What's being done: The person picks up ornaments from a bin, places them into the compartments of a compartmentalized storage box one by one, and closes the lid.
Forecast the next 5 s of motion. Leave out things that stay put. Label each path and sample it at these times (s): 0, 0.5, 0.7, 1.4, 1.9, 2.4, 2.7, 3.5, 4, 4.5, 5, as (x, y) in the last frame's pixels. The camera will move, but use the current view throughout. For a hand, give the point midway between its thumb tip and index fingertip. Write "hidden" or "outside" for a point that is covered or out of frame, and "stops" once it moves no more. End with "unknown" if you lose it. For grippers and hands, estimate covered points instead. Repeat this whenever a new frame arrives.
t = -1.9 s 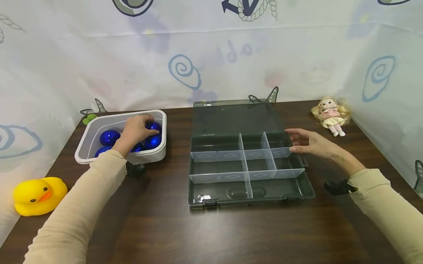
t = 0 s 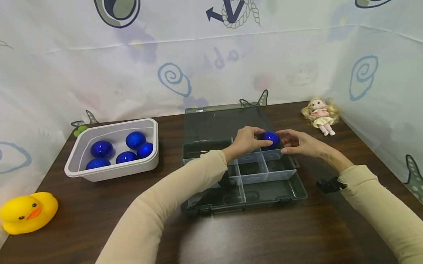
matte blue ball ornament: (145, 150) (145, 150) (145, 150) (145, 150) (147, 149) (141, 136) (166, 123) (245, 141) (247, 147) stops
left hand: (261, 137) (245, 133) (195, 128) (144, 146) (144, 149) (136, 134) (158, 121) (238, 139) (237, 140) (173, 126) (126, 130)

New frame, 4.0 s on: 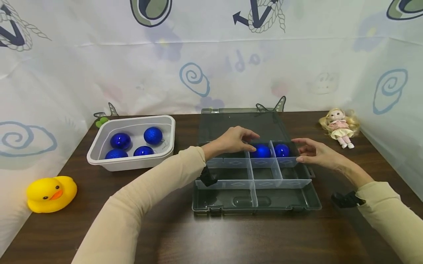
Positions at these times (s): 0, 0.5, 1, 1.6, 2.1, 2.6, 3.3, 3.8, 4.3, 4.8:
glittery blue ball ornament: (153, 136) (153, 136) (153, 136) (154, 136) (155, 121) (234, 133) (249, 138) (225, 146) (221, 151) (219, 152)
left hand: (252, 143) (190, 124) (145, 124) (149, 132) (151, 118) (227, 129) (241, 135) (218, 143) (214, 147) (178, 136)

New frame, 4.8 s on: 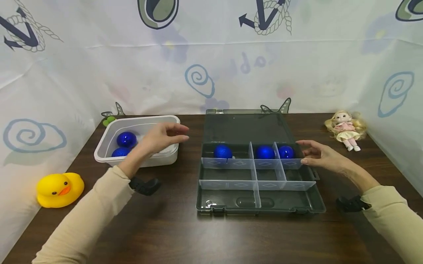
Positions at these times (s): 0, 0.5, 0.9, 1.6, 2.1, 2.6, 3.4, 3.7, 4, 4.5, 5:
shiny blue ball ornament: (149, 151) (149, 151) (152, 150) (213, 131) (272, 152) (293, 164) (293, 172) stops
left hand: (183, 136) (148, 143) (149, 146) (205, 126) (265, 146) (289, 160) (283, 161) (241, 141) (173, 126) (128, 126) (125, 130)

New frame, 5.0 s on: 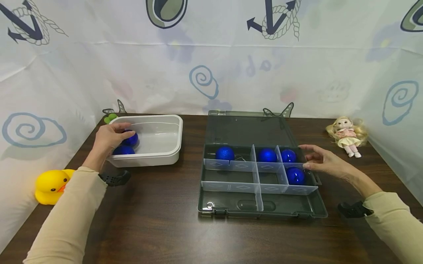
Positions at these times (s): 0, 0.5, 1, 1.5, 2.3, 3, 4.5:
shiny blue ball ornament: (130, 138) (134, 136) (135, 136) (139, 132) (223, 128) (269, 165) (268, 176)
left hand: (128, 129) (129, 131) (130, 133) (134, 129) (212, 126) (259, 161) (158, 137)

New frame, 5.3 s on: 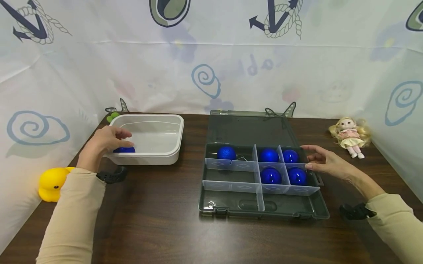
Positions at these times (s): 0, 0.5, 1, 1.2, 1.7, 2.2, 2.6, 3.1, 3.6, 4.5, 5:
glittery blue ball ornament: (125, 150) (129, 148) (167, 129) (199, 137) (237, 167) (236, 174) stops
gray compartment storage box with hinged lid: (258, 165) (258, 165) (258, 165) (258, 165) (258, 165) (258, 165) (258, 165) (258, 165) (258, 165) (260, 152) (263, 162)
left hand: (128, 141) (131, 143) (161, 123) (192, 129) (233, 161) (231, 166) (211, 123) (203, 118) (203, 120) (204, 109) (199, 132)

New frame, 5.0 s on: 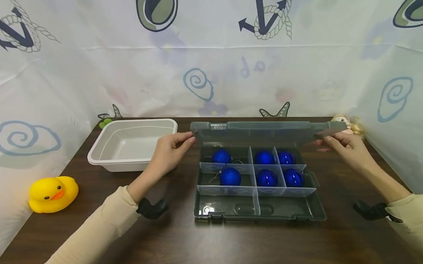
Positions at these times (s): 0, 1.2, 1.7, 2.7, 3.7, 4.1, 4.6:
gray compartment storage box with hinged lid: (256, 166) (260, 157) stops
left hand: (190, 137) (204, 160) stops
right hand: (313, 138) (303, 154) (300, 156) (225, 194) stops

